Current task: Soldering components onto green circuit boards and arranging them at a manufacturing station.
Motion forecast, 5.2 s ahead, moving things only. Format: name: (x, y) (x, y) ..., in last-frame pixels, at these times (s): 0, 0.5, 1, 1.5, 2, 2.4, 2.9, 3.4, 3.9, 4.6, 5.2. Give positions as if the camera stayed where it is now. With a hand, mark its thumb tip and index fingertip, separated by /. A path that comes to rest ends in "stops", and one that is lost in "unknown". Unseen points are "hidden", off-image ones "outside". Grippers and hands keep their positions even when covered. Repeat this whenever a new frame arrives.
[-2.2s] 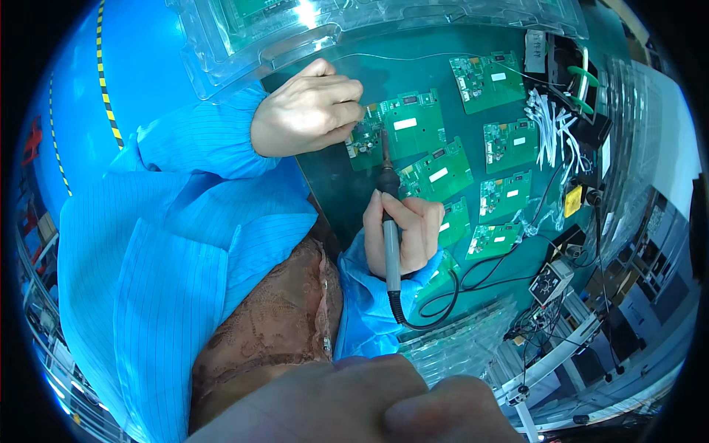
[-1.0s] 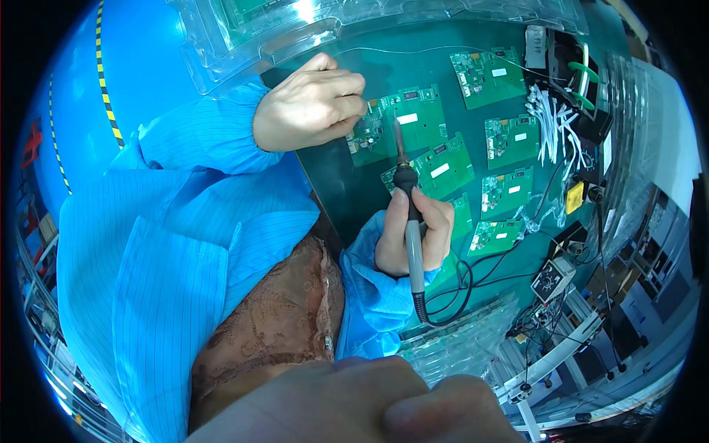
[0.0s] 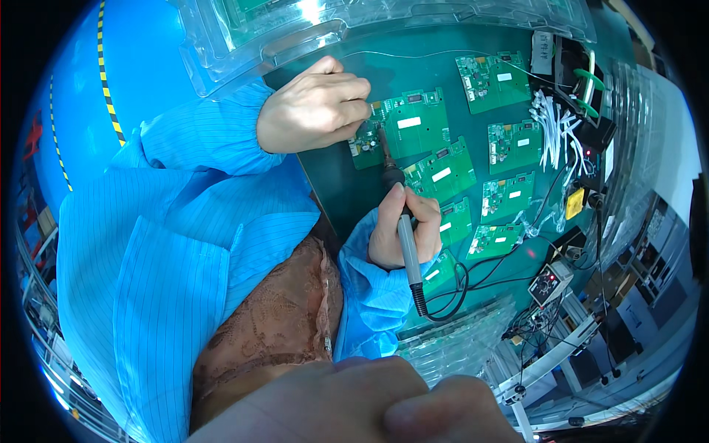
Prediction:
soldering iron: (402, 213) (402, 213) (404, 215) (402, 213) (404, 215) (401, 214) (399, 214) (402, 216) (403, 217) (458, 291) (466, 303)
right hand: (394, 194)/(402, 202) (395, 183)/(403, 190) (395, 186)/(406, 193) (379, 211)/(391, 223) (393, 177)/(403, 185) (382, 191)/(396, 201) (397, 181)/(403, 188) (393, 185)/(402, 193) (398, 188)/(407, 194) (454, 321)/(476, 273) (465, 319)/(486, 283)

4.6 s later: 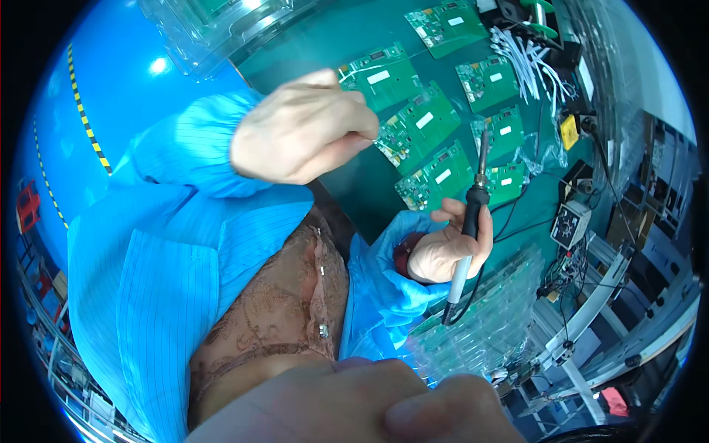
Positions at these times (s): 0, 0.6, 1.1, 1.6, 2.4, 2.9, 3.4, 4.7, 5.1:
soldering iron: (470, 221) (483, 239) (457, 231) (438, 216) (422, 216) (414, 207) (410, 203) (415, 203) (407, 204)
solder wire: hidden hidden (256, 81) (275, 92) (262, 58) stops
right hand: (474, 252)/(484, 202) (487, 254)/(499, 214) (403, 213)/(460, 231) (409, 196)/(441, 209) (415, 184)/(425, 202) (403, 174)/(415, 190) (399, 171)/(410, 187) (397, 175)/(411, 175) (390, 177)/(402, 178)

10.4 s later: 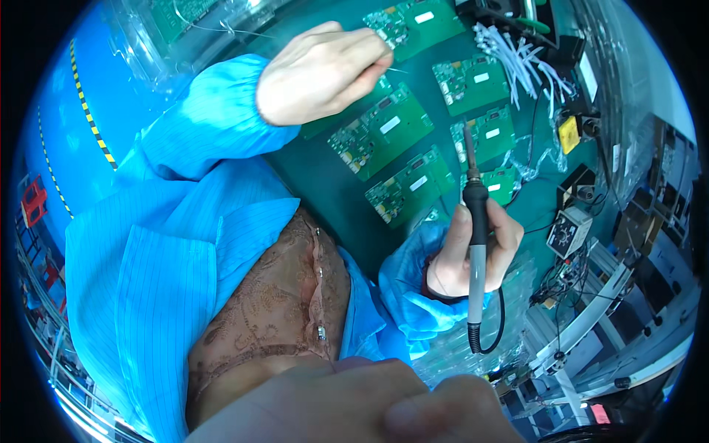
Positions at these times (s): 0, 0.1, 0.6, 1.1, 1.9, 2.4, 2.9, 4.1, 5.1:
soldering iron: (479, 233) (503, 222) (508, 112) (446, 80) (434, 67) (443, 64) (432, 61) (429, 50) (430, 44)
solder wire: (238, 32) (267, 24) outside (369, 16) (383, 10) (380, 4) (380, 3) outside outside
left hand: (374, 72)/(375, 63) (397, 54)/(400, 45) (382, 9)/(382, 1) (373, 21)/(372, 14) (370, 13)/(367, 8) (371, 6)/outside (371, 6)/outside (367, 2)/outside outside
right hand: (463, 205)/(490, 199) (486, 195)/(516, 188) (481, 88)/(503, 81) (417, 68)/(436, 53) (407, 54)/(424, 38) (415, 48)/(433, 35) (400, 48)/(423, 30) (397, 37)/(419, 18) (397, 31)/(419, 12)

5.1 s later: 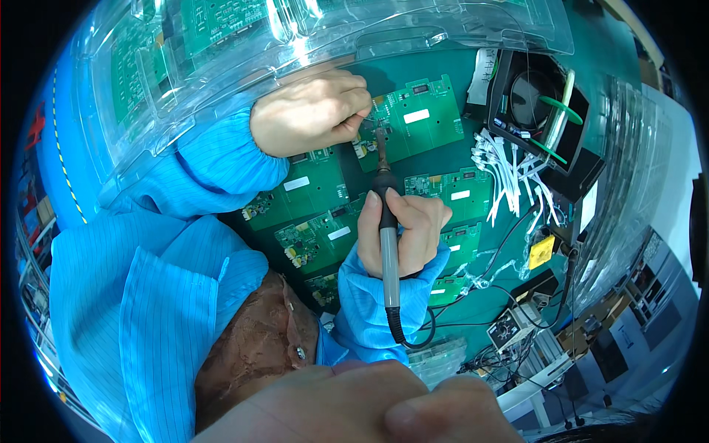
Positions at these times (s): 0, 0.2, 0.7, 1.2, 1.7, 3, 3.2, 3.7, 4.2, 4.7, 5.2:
soldering iron: (388, 225) (387, 223) (414, 238) (444, 268) (455, 315) (412, 287) (411, 286) (411, 291) (409, 286) (415, 293) (407, 289)
solder wire: (367, 120) (368, 117) (367, 105) (368, 108) (228, 129) (233, 143) (231, 144) (231, 149) (231, 147) (238, 149) (231, 149)
left hand: (354, 118)/(357, 112) (354, 117)/(357, 109) (352, 107)/(359, 97) (360, 109)/(360, 98) (395, 192)/(410, 188) (395, 191)/(401, 188) stops
right hand: (367, 190)/(387, 189) (367, 189)/(387, 188) (398, 201)/(415, 204) (426, 230)/(450, 238) (456, 292)/(465, 300) (405, 257)/(418, 265) (404, 255)/(415, 263) (403, 261)/(416, 270) (402, 257)/(414, 263) (408, 263)/(421, 272) (401, 258)/(413, 266)

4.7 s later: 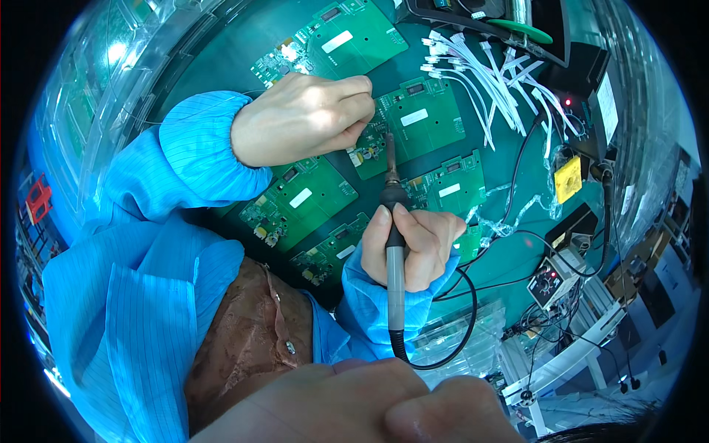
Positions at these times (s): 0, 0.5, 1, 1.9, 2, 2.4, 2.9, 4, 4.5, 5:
soldering iron: (395, 241) (384, 237) (393, 245) (385, 241) (389, 245) (382, 241) (385, 249) (405, 262) (454, 323) (446, 309)
solder wire: (152, 123) (150, 127) (148, 124) (150, 124) (149, 123) (149, 124) (148, 124) (143, 129) (129, 169) (173, 122)
left hand: (352, 124)/(350, 115) (350, 125)/(351, 117) (351, 124)/(354, 114) (347, 128)/(352, 117) (346, 126)/(350, 115) (347, 130)/(348, 120) (347, 126)/(349, 118) (347, 127)/(347, 116) (366, 198)/(374, 200) (380, 194)/(391, 189)
right hand: (381, 203)/(395, 208) (369, 199)/(383, 203) (375, 206)/(391, 213) (369, 204)/(382, 209) (372, 205)/(386, 212) (366, 204)/(380, 210) (372, 210)/(383, 218) (391, 219)/(403, 230) (457, 297)/(463, 308) (447, 280)/(455, 290)

